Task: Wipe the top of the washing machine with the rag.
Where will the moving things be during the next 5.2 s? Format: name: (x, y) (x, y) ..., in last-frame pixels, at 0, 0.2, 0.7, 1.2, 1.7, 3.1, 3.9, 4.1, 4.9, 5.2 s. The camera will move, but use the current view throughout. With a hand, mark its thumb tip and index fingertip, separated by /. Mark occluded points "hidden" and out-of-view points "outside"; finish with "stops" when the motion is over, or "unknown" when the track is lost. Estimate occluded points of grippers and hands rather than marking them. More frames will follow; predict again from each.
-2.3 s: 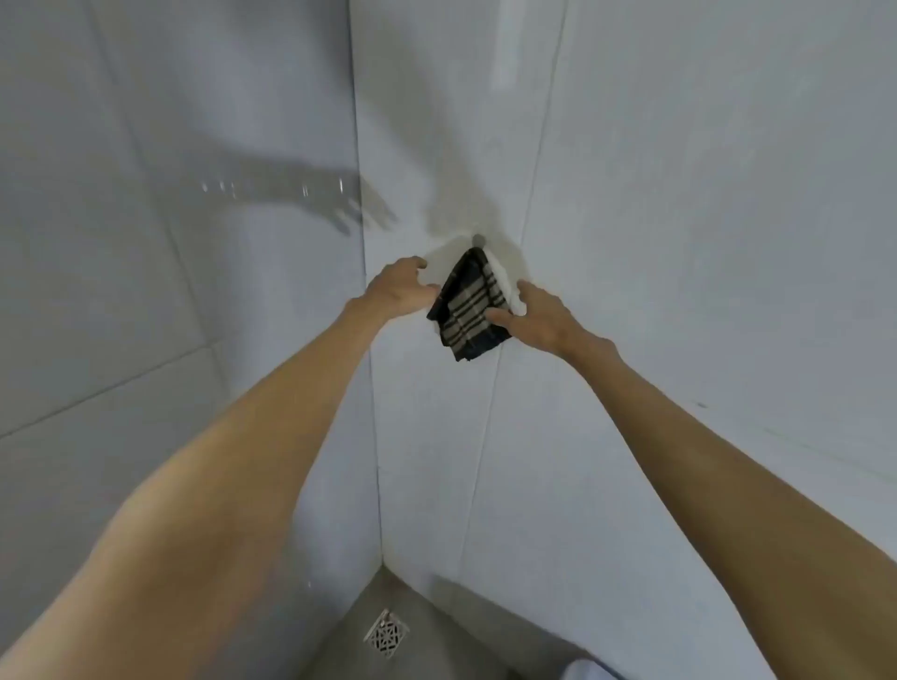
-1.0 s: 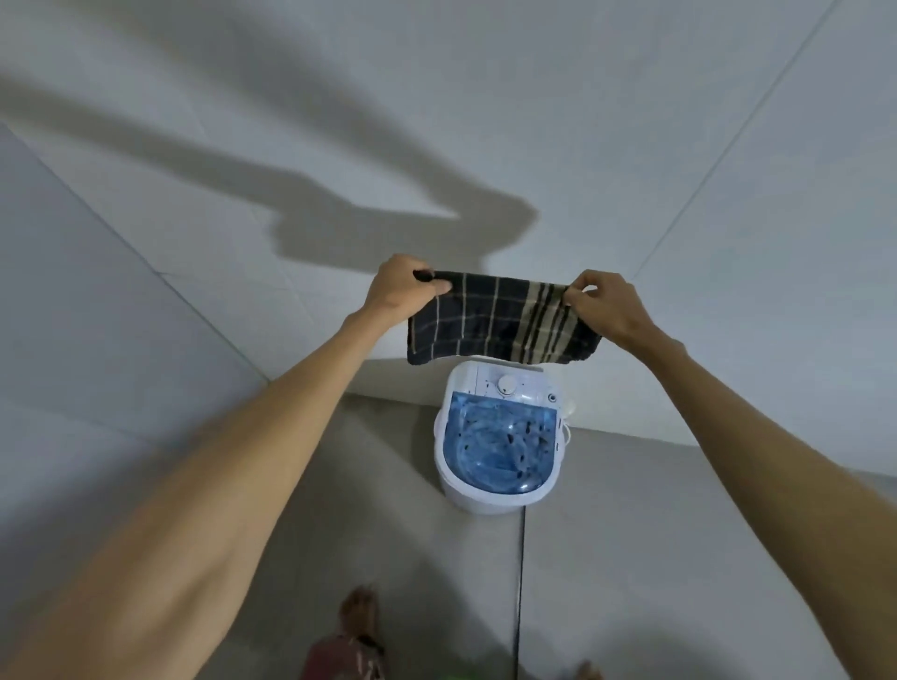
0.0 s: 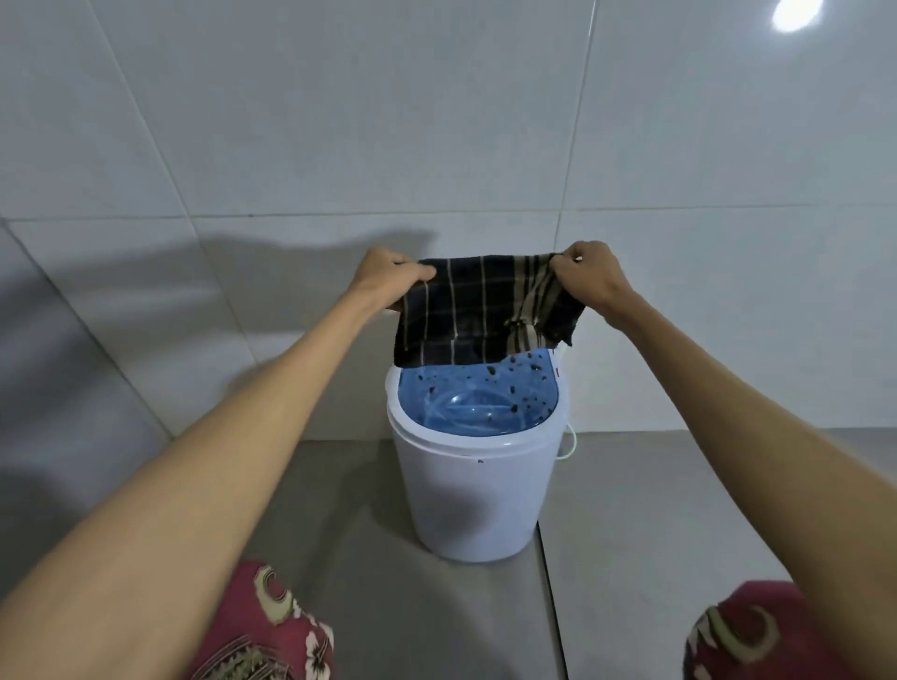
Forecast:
dark plaid rag: (484, 308) (502, 319) (517, 371) (504, 414) (471, 388) (538, 365) (544, 384) (546, 387) (545, 385) (547, 365)
left hand: (435, 274)/(420, 283) (482, 285)/(473, 295) (466, 276)/(505, 324) (447, 428)/(407, 390) (446, 426)/(400, 388) (443, 428)/(404, 385) (475, 428)/(402, 384) (490, 436)/(394, 381) (503, 436)/(402, 381) (506, 439)/(409, 381)
right hand: (563, 265)/(564, 277) (522, 279)/(525, 287) (533, 344)/(524, 321) (481, 399)/(493, 381) (436, 398)/(450, 353) (531, 368)/(562, 364) (540, 393)/(575, 379) (535, 382)/(566, 382) (542, 385)/(565, 384) (545, 351)/(552, 359)

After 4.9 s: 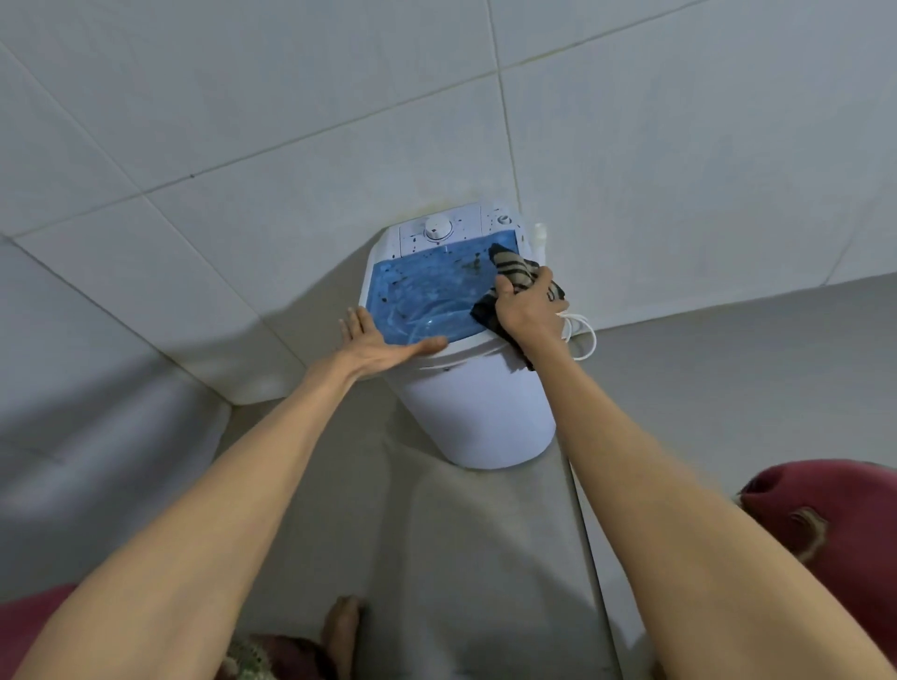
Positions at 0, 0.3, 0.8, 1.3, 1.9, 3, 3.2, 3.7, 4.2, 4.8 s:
dark plaid rag: (512, 280) (515, 259) (521, 294) (521, 270) (491, 309) (491, 270) (489, 254) (494, 267) (480, 227) (472, 274)
left hand: (449, 340)/(363, 308) (454, 342)/(367, 306) (454, 338)/(367, 306) (449, 342)/(365, 305) (443, 336)/(368, 305) (441, 343)/(360, 305) (440, 345)/(358, 307) (423, 337)/(375, 289) (418, 340)/(365, 291) (420, 342)/(359, 292)
right hand: (504, 281)/(538, 275) (504, 243)/(525, 253) (514, 274)/(526, 281) (504, 244)/(522, 261) (454, 311)/(492, 278) (452, 262)/(502, 229) (457, 245)/(506, 216) (464, 255)/(508, 226) (460, 221)/(466, 198) (426, 275)/(462, 237)

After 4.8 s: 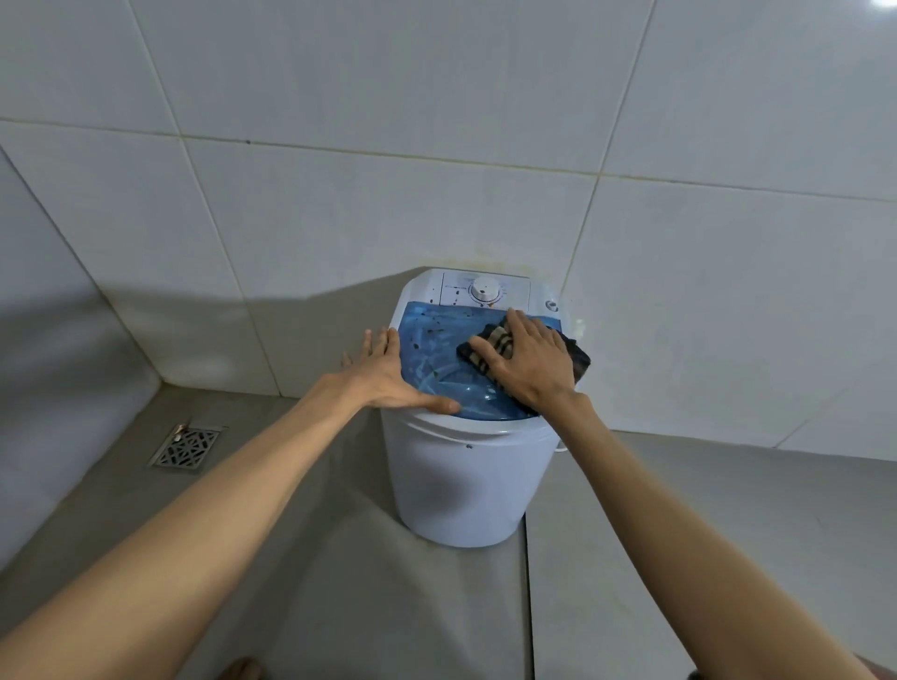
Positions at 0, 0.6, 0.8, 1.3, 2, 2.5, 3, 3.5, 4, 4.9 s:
dark plaid rag: (519, 352) (528, 307) (518, 322) (527, 347) (511, 296) (508, 291) (506, 296) (500, 293) (500, 292) (479, 331)
right hand: (477, 338)/(515, 310) (509, 291)/(525, 276) (487, 310)/(504, 281) (514, 306)/(520, 304) (466, 286)/(486, 272) (482, 291)/(481, 265) (468, 288)/(485, 279) (468, 288)/(470, 273) (472, 294)/(468, 271) (455, 312)/(440, 305)

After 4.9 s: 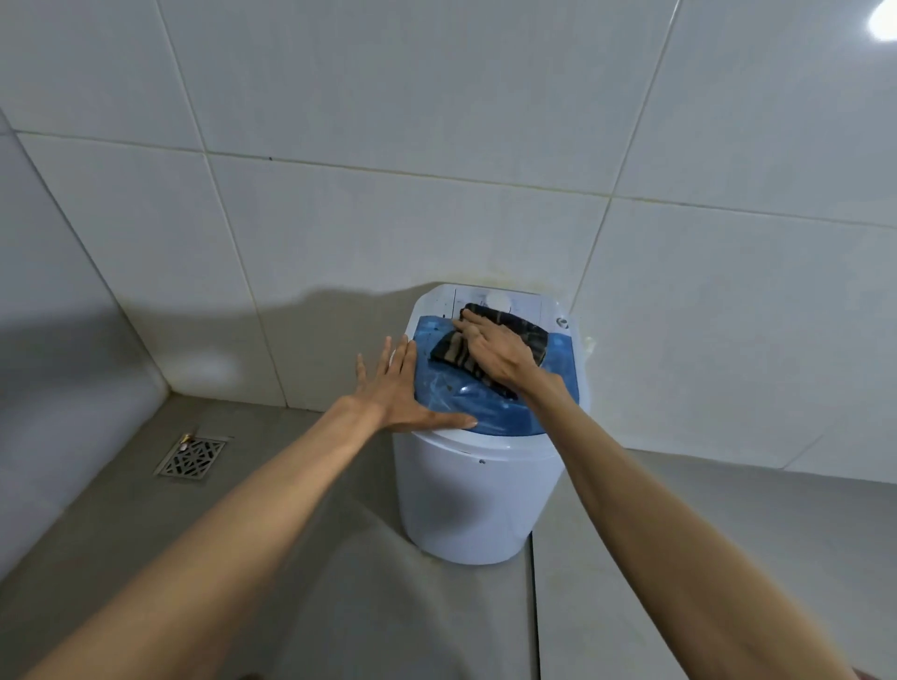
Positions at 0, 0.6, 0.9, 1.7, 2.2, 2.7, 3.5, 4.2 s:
dark plaid rag: (491, 346) (500, 349) (443, 321) (485, 354) (482, 331) (476, 356) (467, 360) (499, 319)
left hand: (469, 422)/(412, 339) (530, 366)/(521, 330) (483, 332)/(447, 304) (499, 374)/(511, 343) (498, 241)/(499, 220) (522, 335)/(521, 341) (479, 346)/(473, 349) (518, 296)/(503, 244)
right hand: (468, 327)/(453, 320) (538, 374)/(540, 344) (543, 372)/(547, 341) (539, 371)/(543, 338) (541, 372)/(543, 339) (541, 372)/(539, 345) (540, 371)/(547, 341) (541, 373)/(546, 341)

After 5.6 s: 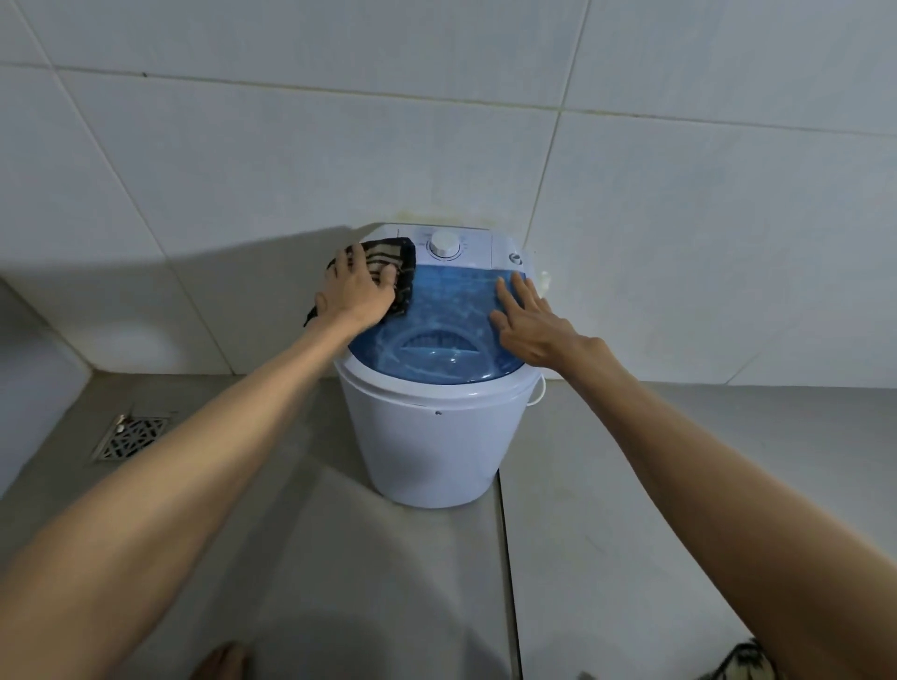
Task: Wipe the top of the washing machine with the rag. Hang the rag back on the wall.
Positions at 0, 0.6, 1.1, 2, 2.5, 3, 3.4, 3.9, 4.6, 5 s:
dark plaid rag: (371, 275) (392, 325) (379, 263) (408, 372) (415, 367) (387, 304) (390, 248) (366, 284) (447, 376) (446, 395)
left hand: (389, 267)/(356, 246) (421, 320)/(400, 283) (382, 258)/(353, 239) (449, 349)/(420, 345) (457, 358)/(443, 343) (406, 275)/(377, 250) (397, 227)/(356, 229) (380, 262)/(355, 255) (416, 343)/(438, 320) (402, 357)/(416, 329)
right hand: (497, 313)/(503, 279) (498, 312)/(501, 279) (495, 311)/(499, 278) (494, 314)/(498, 283) (494, 312)/(497, 298) (494, 309)/(497, 277) (494, 310)/(498, 277) (494, 312)/(496, 278) (456, 337)/(478, 341) (455, 362)/(460, 344)

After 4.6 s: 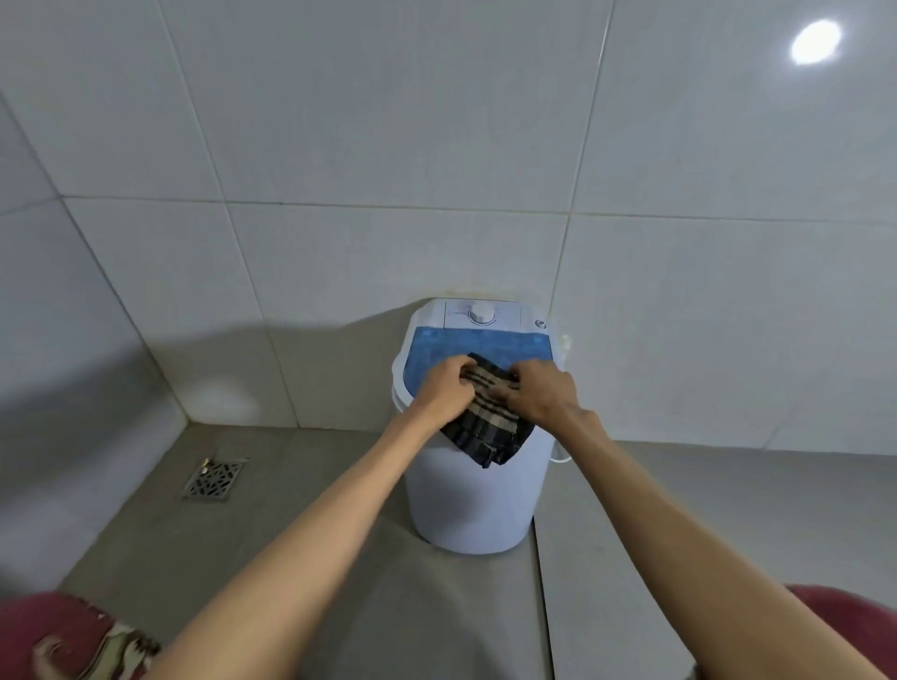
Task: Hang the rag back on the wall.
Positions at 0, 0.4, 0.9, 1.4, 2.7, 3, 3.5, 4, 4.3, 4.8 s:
dark plaid rag: (485, 412) (484, 425) (503, 329) (490, 255) (443, 258) (442, 240) (395, 247) (303, 52) outside outside
left hand: (460, 384)/(477, 368) (450, 392)/(461, 374) (484, 294)/(474, 281) (474, 211)/(483, 187) (433, 217)/(430, 212) (433, 172)/(438, 181) (384, 213)/(381, 218) (270, 16)/(269, 16) outside outside
right hand: (491, 381)/(509, 386) (491, 396)/(495, 384) (523, 276)/(516, 273) (529, 182)/(518, 191) (517, 221)/(502, 217) (516, 204)/(495, 197) (449, 202)/(446, 210) outside/(355, 13) outside outside

